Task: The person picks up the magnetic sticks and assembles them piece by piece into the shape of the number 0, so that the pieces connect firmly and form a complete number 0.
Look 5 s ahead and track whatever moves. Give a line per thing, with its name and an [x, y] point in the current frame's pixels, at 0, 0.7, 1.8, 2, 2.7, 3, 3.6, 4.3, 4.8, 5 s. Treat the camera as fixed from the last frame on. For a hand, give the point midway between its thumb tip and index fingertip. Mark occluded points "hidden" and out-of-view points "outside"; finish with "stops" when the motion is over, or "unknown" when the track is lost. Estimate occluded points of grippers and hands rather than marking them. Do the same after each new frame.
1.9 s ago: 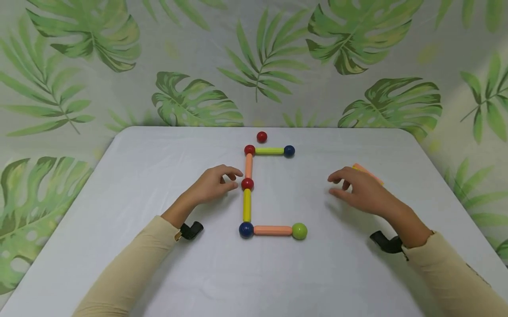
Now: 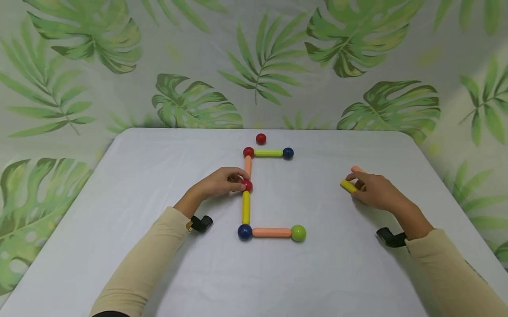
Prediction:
yellow magnetic stick: [353, 191] [335, 189] [303, 208] [302, 208] [300, 208] [298, 207] [291, 206] [293, 206] stops
left hand: [251, 183] [251, 184] [251, 184] [251, 184] [251, 184] [251, 184] [251, 184] [251, 183] [251, 155] [253, 143]
right hand: [352, 186] [332, 180] [306, 198] [306, 199] [301, 198] [299, 197] [302, 200] [298, 215] stops

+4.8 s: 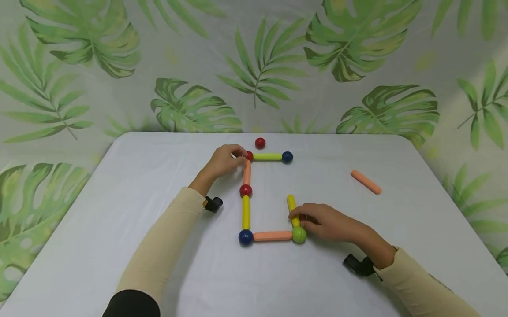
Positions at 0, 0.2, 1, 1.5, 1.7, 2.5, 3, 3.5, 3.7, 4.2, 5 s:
red magnetic ball: [260, 144] [260, 144] [260, 146] [259, 141] [263, 139] [279, 170] [286, 175] [294, 185] [293, 182] [293, 184] [294, 188]
left hand: [250, 159] [252, 147] [263, 145] [264, 141] [268, 140] [283, 169] [289, 173] [296, 184] [295, 182] [295, 182] [259, 183]
right hand: [298, 221] [299, 222] [298, 231] [299, 212] [297, 213] [300, 209] [300, 209] [300, 210] [301, 210] [300, 210] [302, 205]

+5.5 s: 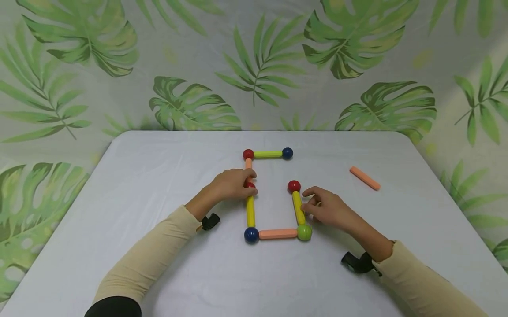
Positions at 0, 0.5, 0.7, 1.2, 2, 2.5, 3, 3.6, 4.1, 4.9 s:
yellow magnetic stick: [298, 208] [297, 208] [297, 208] [297, 208] [297, 208] [297, 208] [297, 208] [295, 207] [294, 201] [292, 188]
red magnetic ball: [294, 187] [294, 187] [294, 187] [294, 187] [294, 187] [294, 187] [294, 187] [292, 186] [292, 181] [290, 170]
peach magnetic stick: [365, 178] [365, 177] [363, 178] [350, 166] [303, 159] [295, 167] [292, 168] [290, 167] [289, 163] [287, 153]
magnetic stick and ball frame: [250, 194] [248, 190] [248, 190] [248, 189] [248, 190] [248, 189] [247, 190] [247, 189] [248, 183] [248, 172]
left hand: [260, 185] [257, 182] [258, 182] [258, 182] [258, 182] [258, 182] [258, 182] [257, 182] [258, 175] [258, 163]
right hand: [306, 199] [356, 170] [360, 172] [351, 161] [307, 152] [298, 160] [295, 164] [293, 164] [294, 159] [293, 151]

